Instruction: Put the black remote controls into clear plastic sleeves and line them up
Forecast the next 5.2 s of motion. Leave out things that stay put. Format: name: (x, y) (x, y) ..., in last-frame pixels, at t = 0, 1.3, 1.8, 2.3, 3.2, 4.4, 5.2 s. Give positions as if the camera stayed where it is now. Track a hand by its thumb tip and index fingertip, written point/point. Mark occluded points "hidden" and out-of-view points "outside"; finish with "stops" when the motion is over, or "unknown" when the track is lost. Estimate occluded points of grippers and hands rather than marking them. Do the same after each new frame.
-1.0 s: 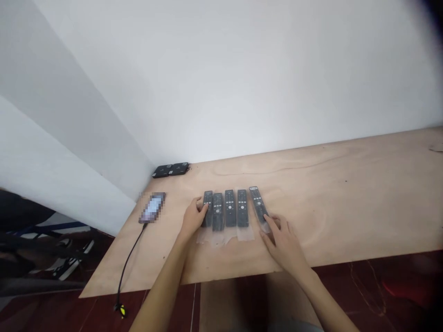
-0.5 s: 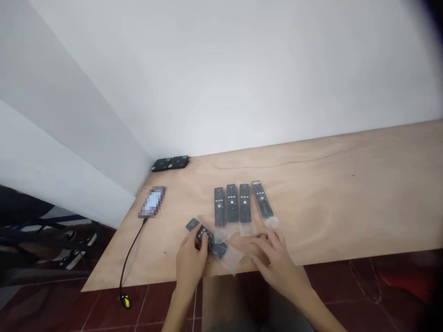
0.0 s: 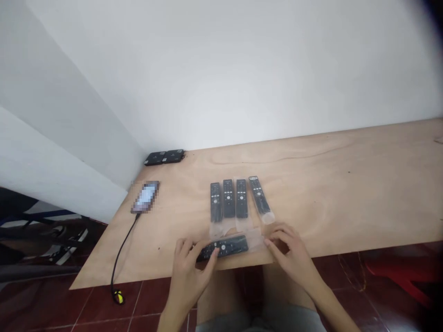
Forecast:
black remote control: (223, 248) (230, 247) (233, 248) (258, 238) (240, 255) (202, 205) (204, 200)
black remote control: (215, 202) (215, 202) (215, 202) (215, 202) (215, 202) (215, 202) (229, 231)
clear plastic sleeve: (231, 246) (236, 247) (234, 248) (217, 245) (186, 244) (186, 210) (188, 209)
clear plastic sleeve: (215, 209) (215, 209) (215, 209) (215, 209) (215, 209) (215, 209) (231, 237)
left hand: (214, 249)/(214, 244) (220, 255)/(225, 238) (219, 256)/(224, 239) (194, 248)/(201, 239) (187, 237)/(184, 235) (191, 221)/(196, 214) (187, 222)/(193, 215)
right hand: (268, 240)/(270, 244) (256, 242)/(256, 252) (256, 241)/(255, 243) (282, 233)/(277, 225) (259, 266)/(250, 247) (202, 229)/(195, 218) (239, 257)/(228, 249)

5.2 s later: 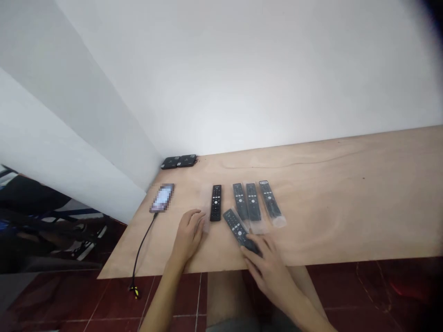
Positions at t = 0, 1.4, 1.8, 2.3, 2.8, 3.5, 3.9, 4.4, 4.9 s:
black remote control: (240, 232) (237, 245) (237, 246) (242, 248) (264, 252) (234, 219) (230, 211) (230, 213) (229, 207)
clear plastic sleeve: (243, 236) (251, 241) (253, 243) (252, 246) (222, 251) (199, 212) (207, 210) (204, 206) (210, 203)
left hand: (201, 222)/(205, 215) (230, 252)/(232, 236) (230, 253)/(233, 238) (230, 255)/(234, 240) (200, 260)/(204, 249) (191, 193)/(195, 203) (203, 193)/(211, 192) (206, 195)/(208, 187) (211, 214)/(212, 197)
right hand: (251, 257)/(239, 250) (269, 234)/(263, 233) (266, 236)/(262, 242) (261, 244)/(260, 246) (287, 250)/(283, 242) (240, 232)/(239, 229) (236, 223)/(235, 222) (198, 236)/(199, 234) (232, 232)/(224, 223)

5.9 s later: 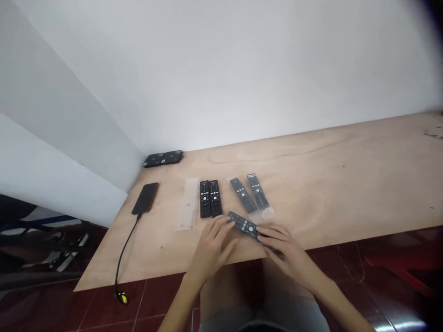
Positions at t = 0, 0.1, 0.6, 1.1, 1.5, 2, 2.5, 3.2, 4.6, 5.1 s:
black remote control: (248, 228) (254, 237) (229, 238) (230, 241) (230, 242) (264, 233) (242, 215) (229, 200) stops
clear plastic sleeve: (251, 230) (258, 238) (240, 235) (241, 238) (236, 240) (219, 242) (201, 248) (221, 245) (181, 207) (188, 204)
left hand: (233, 239)/(236, 223) (243, 252)/(246, 229) (219, 246)/(222, 228) (218, 248)/(222, 232) (221, 250)/(225, 233) (198, 253)/(203, 236) (175, 254)/(183, 241) (197, 246)/(201, 235) (175, 202)/(172, 198) (187, 194)/(186, 183)
right hand: (265, 246)/(254, 239) (272, 251)/(260, 246) (267, 230)/(261, 226) (254, 231)/(255, 242) (248, 239)/(248, 240) (283, 230)/(279, 222) (251, 228)/(250, 225) (244, 240)/(235, 236) (237, 229)/(235, 236) (237, 231)/(235, 237)

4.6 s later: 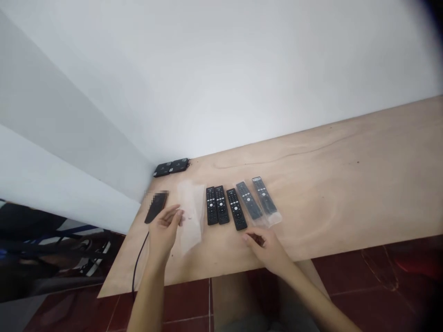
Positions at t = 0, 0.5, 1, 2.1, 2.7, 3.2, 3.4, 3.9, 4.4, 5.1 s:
black remote control: (248, 200) (248, 200) (248, 200) (266, 222) (250, 248) (234, 242) (233, 241) (234, 242) (236, 246) (239, 245)
clear plastic sleeve: (188, 216) (195, 212) stops
clear plastic sleeve: (252, 207) (252, 207) (252, 207) (267, 224) (254, 247) (241, 239) (240, 237) (241, 239) (241, 244) (241, 244)
left hand: (182, 211)/(179, 207) (194, 201)/(193, 191) (204, 202)/(200, 189) (226, 228)/(229, 214) (244, 259)/(246, 239) (228, 250)/(229, 235) (228, 249)/(228, 235) (228, 250)/(229, 236) (229, 253)/(231, 238) (232, 253)/(233, 238)
right hand: (245, 236)/(243, 243) (244, 238)/(242, 245) (247, 239)/(241, 242) (276, 237)/(270, 223) (268, 257)/(253, 242) (275, 227)/(273, 230) (272, 234)/(266, 236) (266, 232)/(264, 244) (256, 240)/(255, 238) (257, 241)/(258, 242)

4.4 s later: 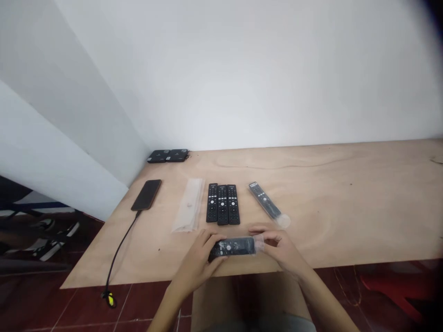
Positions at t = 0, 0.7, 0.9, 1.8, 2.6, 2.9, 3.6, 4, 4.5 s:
black remote control: (232, 247) (234, 246) (233, 247) (255, 247) (280, 236) (256, 213) (250, 205) stops
clear plastic sleeve: (238, 246) (238, 246) (235, 247) (243, 247) (211, 287) (216, 282) (229, 243) (242, 244) (241, 245)
left hand: (222, 254)/(226, 239) (225, 254)/(228, 238) (224, 255)/(229, 238) (213, 243)/(219, 240) (181, 246)/(180, 250) (189, 237)/(190, 238) (206, 240)/(201, 231) (206, 237)/(203, 230) (206, 228)/(205, 227)
right hand: (255, 244)/(251, 241) (256, 245)/(254, 247) (253, 246)/(251, 248) (281, 244)/(280, 247) (297, 251)/(298, 247) (262, 224)/(261, 221) (260, 236)/(263, 239) (275, 238)/(278, 232) (275, 240)/(275, 227)

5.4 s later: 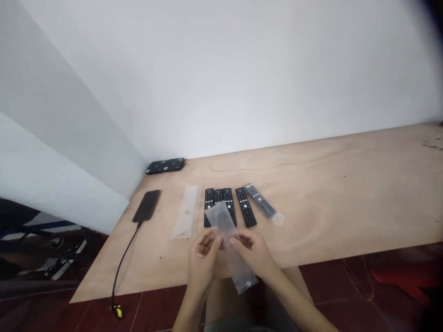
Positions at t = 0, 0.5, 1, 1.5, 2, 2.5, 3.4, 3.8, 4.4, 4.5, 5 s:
black remote control: (260, 201) (260, 201) (260, 201) (260, 201) (259, 199) (279, 247) (233, 246) stops
clear plastic sleeve: (230, 247) (186, 211) stops
clear plastic sleeve: (264, 205) (264, 205) (264, 205) (264, 205) (261, 202) (282, 248) (239, 243) stops
left hand: (220, 238)/(216, 229) (189, 196)/(183, 195) (201, 200)/(197, 191) (225, 229)/(226, 214) (227, 227)/(228, 212) (264, 263)/(264, 233) (225, 253)/(226, 238) stops
right hand: (231, 239)/(228, 240) (237, 236)/(234, 242) (238, 235)/(234, 244) (249, 230)/(240, 221) (262, 210)/(258, 202) (291, 258)/(280, 248) (260, 236)/(255, 240) (255, 235)/(252, 240) stops

